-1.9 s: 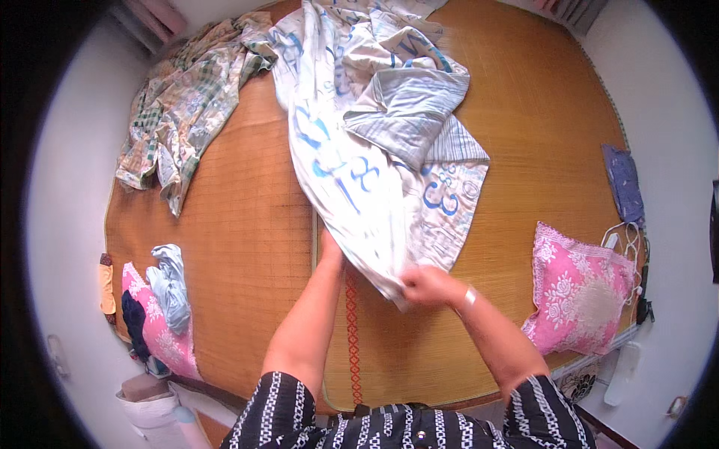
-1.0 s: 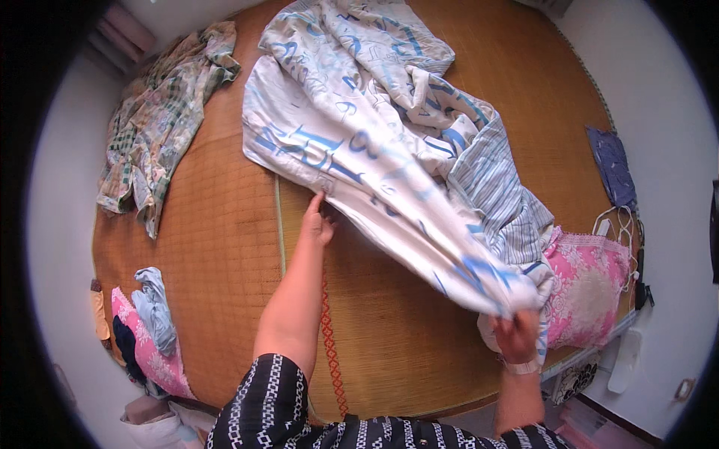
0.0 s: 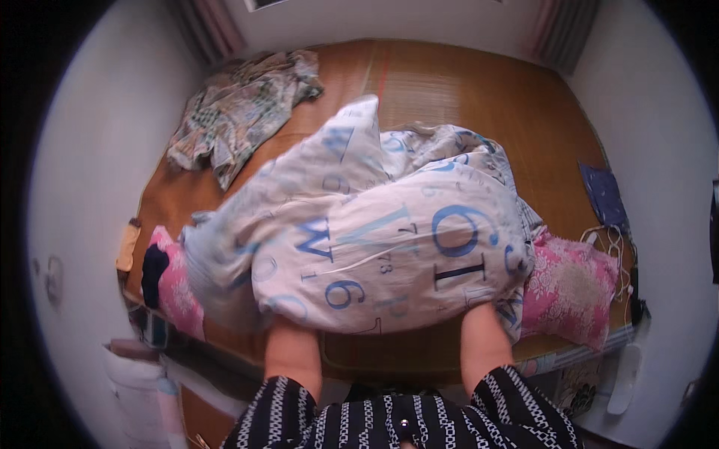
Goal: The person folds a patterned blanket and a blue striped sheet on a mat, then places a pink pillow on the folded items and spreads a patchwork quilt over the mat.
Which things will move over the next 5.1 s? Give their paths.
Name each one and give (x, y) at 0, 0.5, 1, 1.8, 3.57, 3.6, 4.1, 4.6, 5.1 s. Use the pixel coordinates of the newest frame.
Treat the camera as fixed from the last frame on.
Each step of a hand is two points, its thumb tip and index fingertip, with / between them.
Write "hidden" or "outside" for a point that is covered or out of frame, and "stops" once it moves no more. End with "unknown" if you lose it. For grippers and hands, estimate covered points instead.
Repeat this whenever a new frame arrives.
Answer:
letter-patterned blanket with blue striped side: (371, 230) (396, 342) (392, 223) (418, 208) (363, 201) (359, 187) (441, 226) (210, 199) (362, 227)
left hand: (249, 243)/(256, 236) (184, 299)/(192, 288) (235, 129)/(238, 125) (317, 259)/(298, 248) (286, 291)/(302, 267) (300, 296)/(322, 269) (338, 284)/(356, 271) (121, 246)/(110, 249) (383, 286)/(384, 276)
right hand: (479, 245)/(469, 238) (435, 366)/(429, 361) (587, 137)/(586, 129) (403, 272)/(409, 255) (376, 147)/(382, 151) (403, 143)/(409, 147) (511, 141)/(521, 147) (145, 193)/(148, 187) (516, 277)/(517, 271)

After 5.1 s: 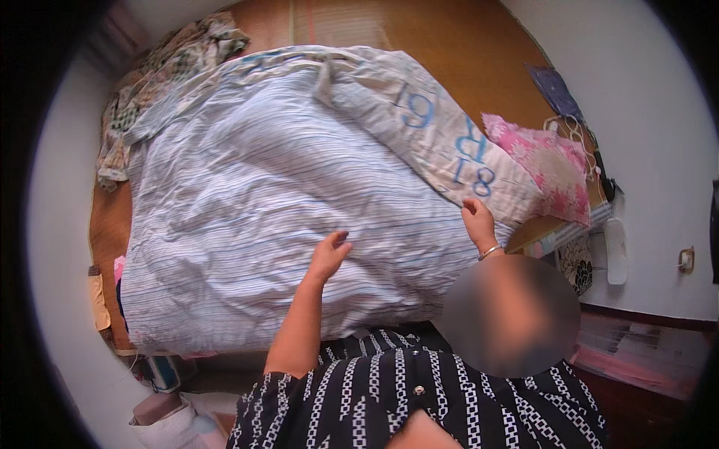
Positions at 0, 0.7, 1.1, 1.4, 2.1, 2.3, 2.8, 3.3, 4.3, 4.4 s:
letter-patterned blanket with blue striped side: (315, 196) (413, 185) (359, 168) (437, 178) (451, 158) (437, 181) (406, 218) (420, 230) (504, 289) (504, 283)
left hand: (349, 244)/(346, 234) (420, 136)/(418, 135) (215, 149)/(227, 146) (398, 4)/(387, 9) (403, 210)/(397, 210) (363, 315)/(361, 318) (364, 313)/(367, 311) (311, 322)/(314, 319) (274, 439)/(267, 429) (266, 430)/(258, 423)
right hand: (464, 208)/(465, 202) (527, 219)/(527, 212) (509, 201)/(507, 193) (583, 180)/(577, 178) (553, 235)/(554, 236) (576, 224)/(574, 224) (571, 247)/(567, 245) (586, 236)/(581, 232) (632, 288)/(627, 280) (631, 281)/(625, 273)

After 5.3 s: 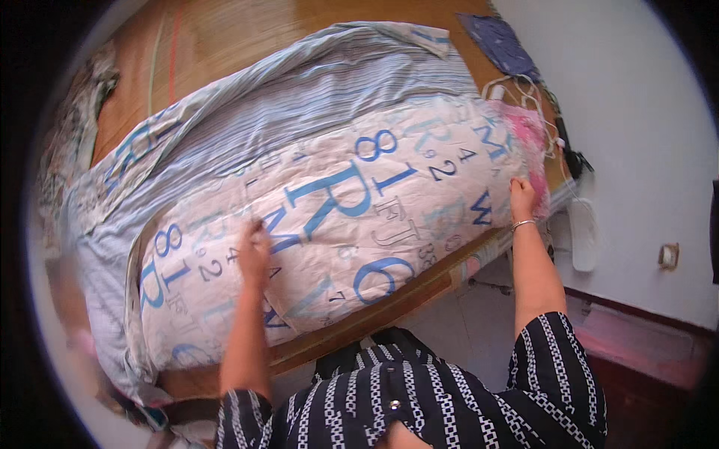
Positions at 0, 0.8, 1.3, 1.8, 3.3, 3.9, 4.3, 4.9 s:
letter-patterned blanket with blue striped side: (309, 202) (351, 201) (378, 203) (243, 231) (82, 307) (104, 279) (121, 284) (154, 258)
left hand: (265, 232)/(260, 223) (341, 297)/(350, 277) (373, 314)/(383, 293) (243, 320)/(233, 308) (88, 337)/(85, 324) (89, 326)/(92, 324) (100, 371)/(101, 368) (108, 376)/(106, 376)
right hand: (514, 180)/(512, 180) (519, 191)/(518, 194) (559, 213)/(557, 215) (474, 198)/(472, 190) (50, 304)/(53, 305) (134, 354)/(121, 337) (161, 364)/(154, 357) (173, 352)/(173, 349)

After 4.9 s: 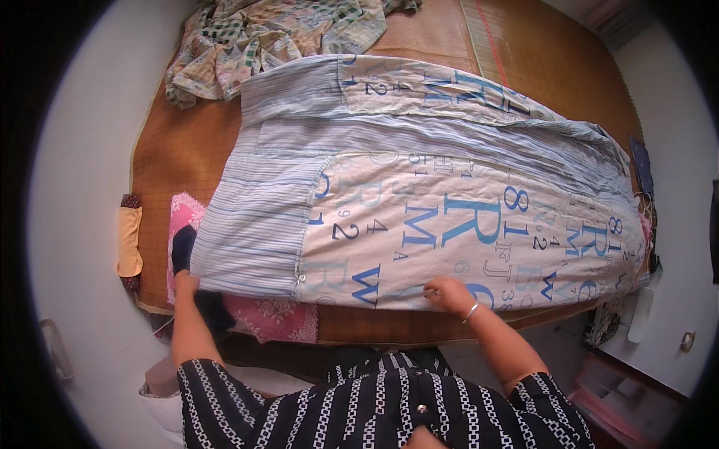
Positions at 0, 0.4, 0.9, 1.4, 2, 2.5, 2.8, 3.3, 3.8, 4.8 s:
letter-patterned blanket with blue striped side: (433, 191) (401, 179) (389, 155) (380, 215) (363, 215) (356, 207) (353, 211) (482, 233) (490, 232) (567, 233)
left hand: (195, 278)/(189, 275) (262, 139)/(267, 142) (257, 63)/(254, 66) (214, 231)/(209, 231) (216, 211)/(204, 207) (214, 209)/(212, 204) (207, 208)/(207, 202) (435, 233)/(429, 180) (434, 257)/(428, 240) (570, 217)/(565, 203)
right hand: (435, 290)/(432, 287) (536, 155)/(532, 157) (559, 119)/(556, 119) (507, 287)/(503, 287) (498, 275)/(503, 268) (311, 223)/(312, 199) (302, 224)/(306, 198) (428, 209)/(414, 203) (451, 244)/(452, 237) (626, 234)/(628, 231)

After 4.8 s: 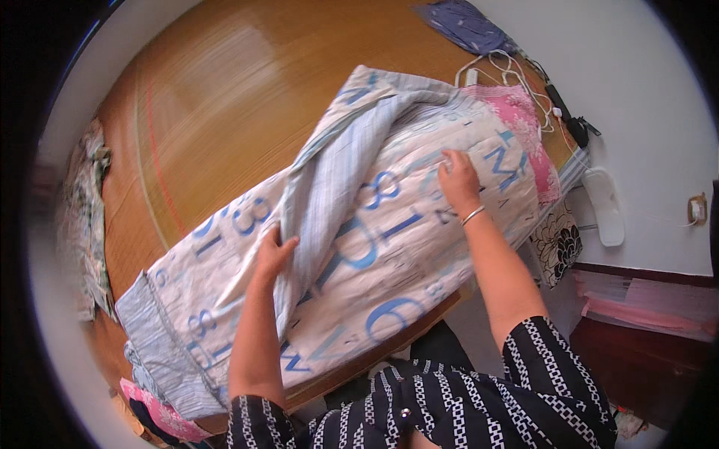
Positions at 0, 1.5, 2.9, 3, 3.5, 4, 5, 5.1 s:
letter-patterned blanket with blue striped side: (343, 236) (418, 201) (360, 256) (355, 263) (362, 241) (352, 249) (272, 288) (270, 285)
left hand: (293, 239)/(283, 223) (404, 175)/(400, 168) (382, 288)/(383, 282) (382, 291)/(384, 285) (401, 248)/(397, 227) (424, 223)/(397, 205) (295, 323)/(297, 318) (294, 324)/(297, 319)
right hand: (445, 161)/(447, 151) (513, 123)/(510, 129) (524, 143)/(524, 141) (525, 144)/(524, 142) (526, 153)/(522, 151) (569, 184)/(542, 144) (423, 268)/(432, 261) (424, 270)/(432, 265)

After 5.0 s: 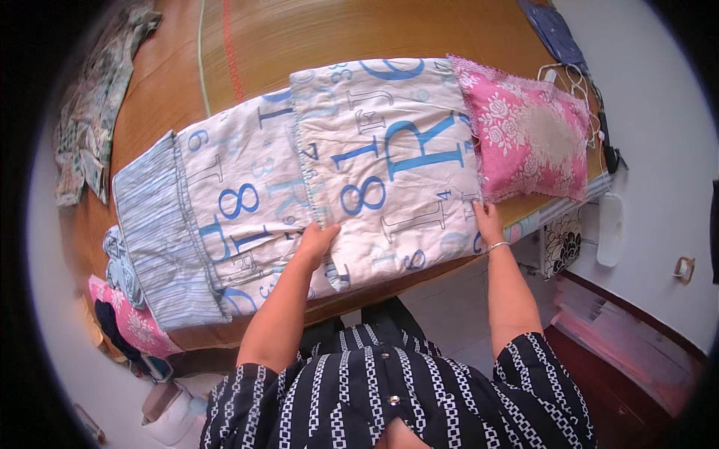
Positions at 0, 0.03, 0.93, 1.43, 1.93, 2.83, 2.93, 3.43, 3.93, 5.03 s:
letter-patterned blanket with blue striped side: (320, 185) (319, 182) (419, 160) (376, 159) (291, 207) (198, 234) (201, 234) (190, 229) (203, 221) (166, 241)
left hand: (339, 227)/(339, 224) (338, 228)/(338, 225) (438, 45)/(425, 48) (378, 105)/(364, 82) (336, 223)/(322, 202) (216, 286)/(213, 276) (220, 282)/(217, 272) (184, 315)/(189, 316) (198, 325)/(203, 325) (168, 326)/(172, 313)
right hand: (474, 206)/(479, 204) (473, 209)/(477, 208) (486, 257)/(486, 249) (487, 210)/(489, 201) (488, 215)/(482, 167) (260, 311)/(261, 299) (264, 323)/(264, 314) (181, 226)/(189, 201) (196, 194)/(217, 170) (157, 220)/(164, 208)

